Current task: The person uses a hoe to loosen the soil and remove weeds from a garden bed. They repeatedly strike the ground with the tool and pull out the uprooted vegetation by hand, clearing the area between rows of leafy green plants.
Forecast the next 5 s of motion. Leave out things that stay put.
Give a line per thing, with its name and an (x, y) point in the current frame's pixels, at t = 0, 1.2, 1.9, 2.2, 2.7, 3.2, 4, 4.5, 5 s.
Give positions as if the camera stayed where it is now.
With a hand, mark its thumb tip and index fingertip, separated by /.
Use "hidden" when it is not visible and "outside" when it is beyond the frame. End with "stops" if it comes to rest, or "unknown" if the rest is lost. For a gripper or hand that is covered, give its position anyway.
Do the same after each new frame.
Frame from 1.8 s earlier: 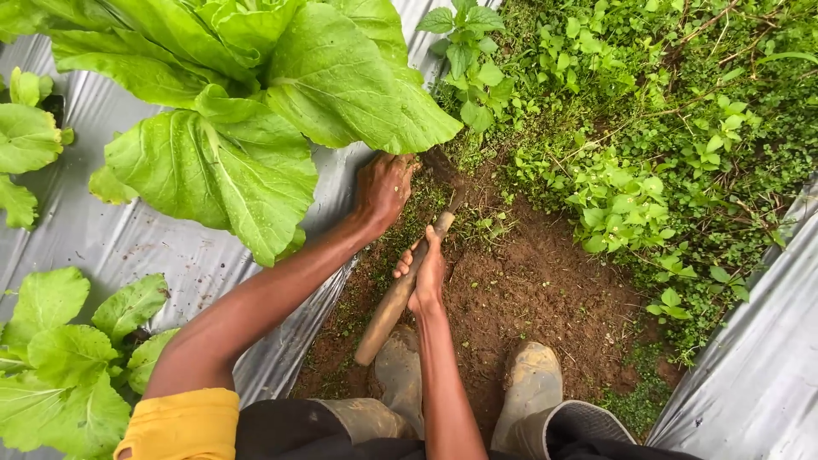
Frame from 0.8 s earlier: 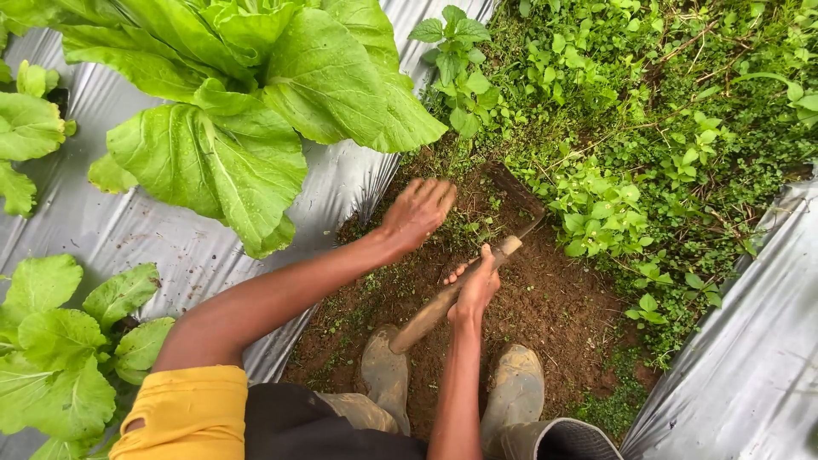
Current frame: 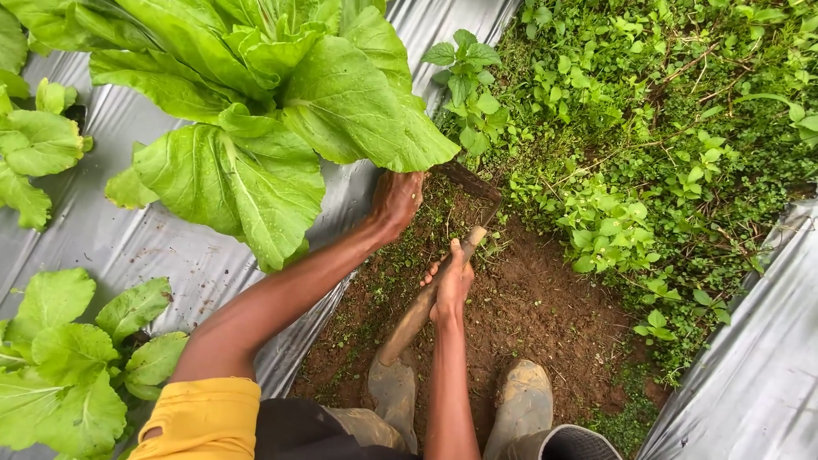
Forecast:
wooden-handled hand hoe: (456, 261) (478, 271) (473, 272) (469, 270) (473, 274) (471, 257) (511, 276) (523, 283) (529, 238)
left hand: (407, 179)/(413, 190) (407, 207)/(424, 189) (413, 193)/(417, 201) (444, 218)/(453, 224) (431, 193)/(429, 180) (431, 177)/(434, 175) (457, 259)/(460, 251) (463, 204)/(483, 189) (437, 148)/(429, 147)
right hand: (456, 241)/(445, 257) (480, 254)/(467, 268) (475, 255)/(463, 271) (471, 253)/(460, 270) (476, 256)/(463, 272) (470, 239)/(459, 252) (515, 256)/(506, 267) (522, 263)/(514, 274) (526, 217)/(514, 228)

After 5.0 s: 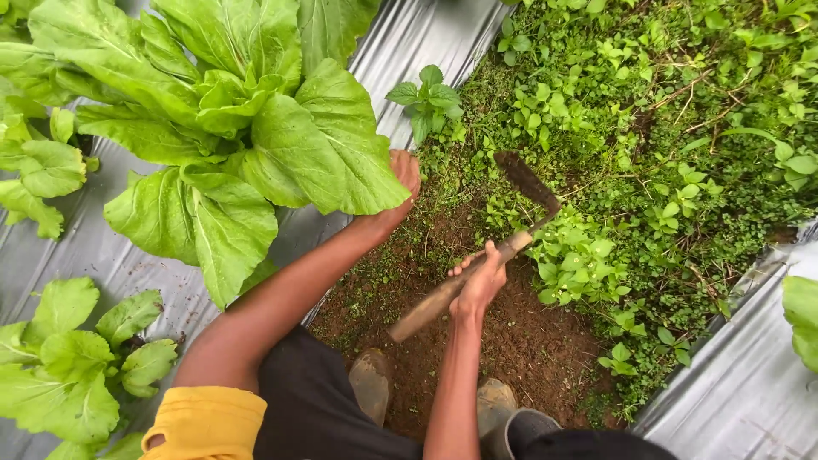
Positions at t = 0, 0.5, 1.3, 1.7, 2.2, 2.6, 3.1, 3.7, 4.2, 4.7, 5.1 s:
wooden-handled hand hoe: (491, 261) (498, 218) (470, 229) (472, 235) (477, 237) (467, 235) (465, 241) (436, 248) (435, 256) (442, 251) (440, 266)
left hand: (415, 164)/(407, 163) (427, 178)/(424, 187) (424, 177)/(421, 188) (417, 174)/(412, 177) (413, 177)/(406, 173) (429, 189)/(424, 195) (415, 207)/(412, 198) (414, 207)/(405, 198) (412, 202)/(415, 225) stops
right hand: (488, 241)/(478, 250) (488, 198)/(483, 211) (461, 221)/(461, 225) (461, 223)/(461, 229) (462, 224)/(460, 235) (463, 228)/(461, 234) (451, 233)/(449, 241) (424, 241)/(428, 247) (421, 250)/(422, 255) (428, 246)/(426, 252) (431, 256)/(430, 264)

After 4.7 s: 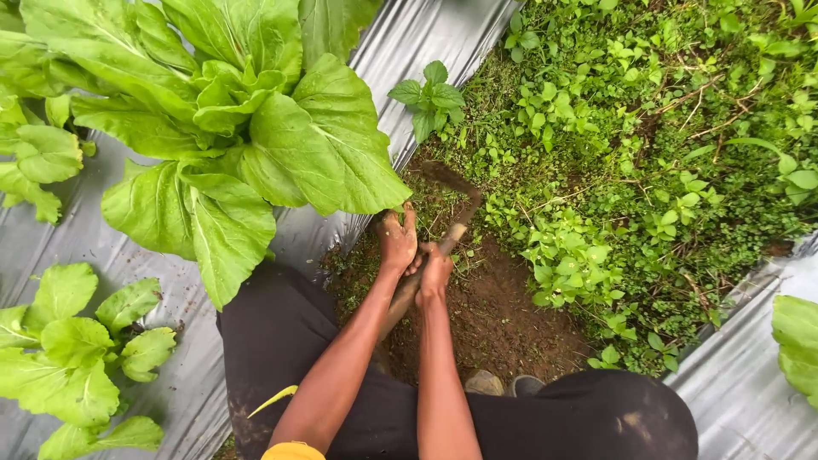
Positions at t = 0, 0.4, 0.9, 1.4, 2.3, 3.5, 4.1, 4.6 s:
wooden-handled hand hoe: (438, 254) (435, 270) (455, 292) (451, 294) (448, 298) (432, 280) (426, 279) (433, 280)
left hand: (407, 208)/(411, 232) (409, 208)/(416, 233) (434, 252)/(428, 263) (417, 206)/(417, 173) (401, 196)/(404, 200) (387, 285)/(411, 263) (389, 199)/(392, 212) (395, 199)/(389, 198)
right hand: (424, 249)/(422, 254) (427, 259)/(426, 268) (446, 273)/(444, 282) (448, 281)/(448, 289) (445, 282)/(443, 291) (444, 255)/(425, 270) (434, 254)/(419, 271) (439, 257)/(427, 272)

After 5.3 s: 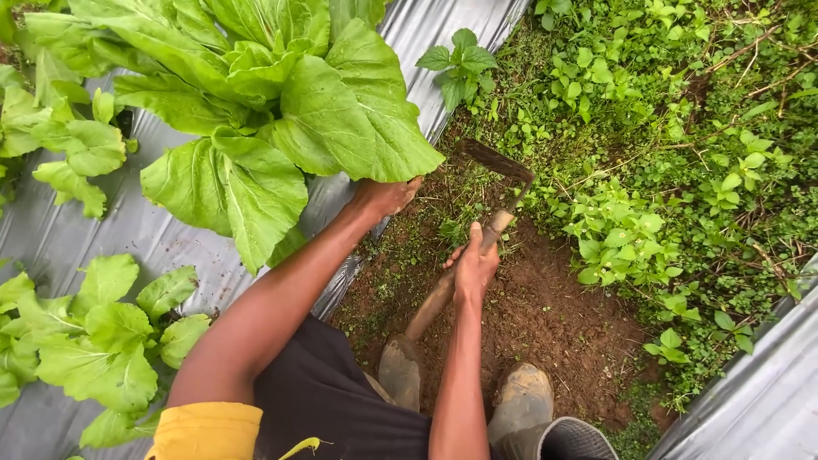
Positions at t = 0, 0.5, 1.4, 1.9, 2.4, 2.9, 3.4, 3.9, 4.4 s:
wooden-handled hand hoe: (477, 248) (475, 256) (469, 254) (486, 263) (482, 271) (480, 269) (490, 274) (492, 282) (481, 300)
left hand: (422, 191)/(414, 177) (418, 201)/(420, 180) (418, 200)/(419, 187) (441, 206)/(446, 201) (420, 187)/(437, 177) (421, 195)/(426, 205) (457, 229)/(458, 234) (477, 226)/(489, 212) (468, 230)/(477, 229)
right hand: (475, 226)/(468, 239) (475, 234)/(466, 243) (464, 234)/(458, 244) (486, 245)/(478, 257) (482, 249)/(477, 264) (478, 248)/(475, 264) (491, 254)/(487, 268) (495, 265)/(489, 275) (492, 287)/(486, 296)

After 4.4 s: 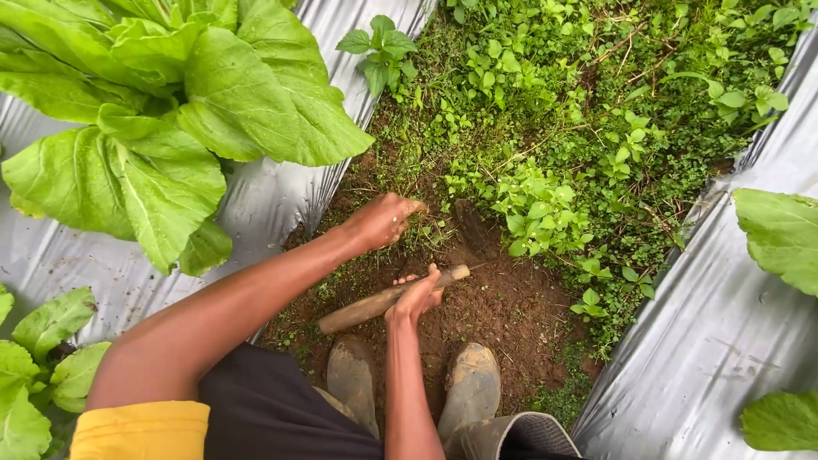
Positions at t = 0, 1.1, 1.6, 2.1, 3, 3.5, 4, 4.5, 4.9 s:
wooden-handled hand hoe: (424, 285) (404, 281) (382, 294) (428, 286) (471, 292) (529, 287) (524, 272) (517, 264) (492, 268)
bushy light-green weed clump: (541, 215) (541, 215) (541, 215) (541, 215) (541, 215) (528, 194) (514, 192) (505, 190) (503, 189)
left hand: (404, 213)/(414, 212) (417, 182)/(425, 176) (406, 176)/(415, 177) (400, 258)/(402, 236) (502, 262)/(504, 258) (524, 213)/(527, 192) (494, 215)/(479, 210) (484, 218)/(469, 223) (477, 221)/(467, 220)
right hand: (433, 271)/(429, 281) (411, 269)/(406, 277) (390, 280)/(383, 289) (435, 273)/(431, 279) (487, 277)/(485, 280) (533, 270)/(536, 276) (530, 253)/(526, 259) (523, 245)/(519, 251) (492, 253)/(490, 259)

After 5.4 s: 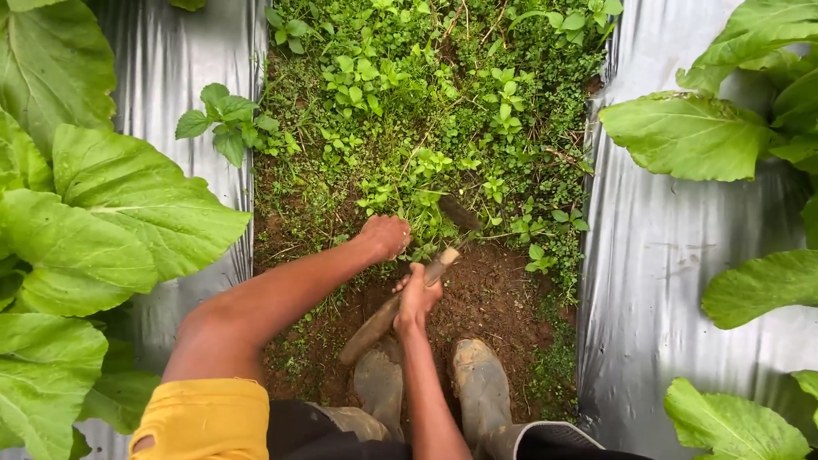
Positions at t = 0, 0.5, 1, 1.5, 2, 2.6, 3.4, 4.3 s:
bushy light-green weed clump: (413, 198) (414, 200) (416, 199) (421, 204) (411, 208) (383, 235) (407, 244) (405, 237)
left hand: (406, 239)/(396, 244) (400, 239)/(393, 245) (403, 237)/(392, 242) (405, 246)/(396, 246) (400, 250)/(391, 258) (355, 280)/(350, 279) (424, 244)/(414, 220) (412, 239)/(404, 239)

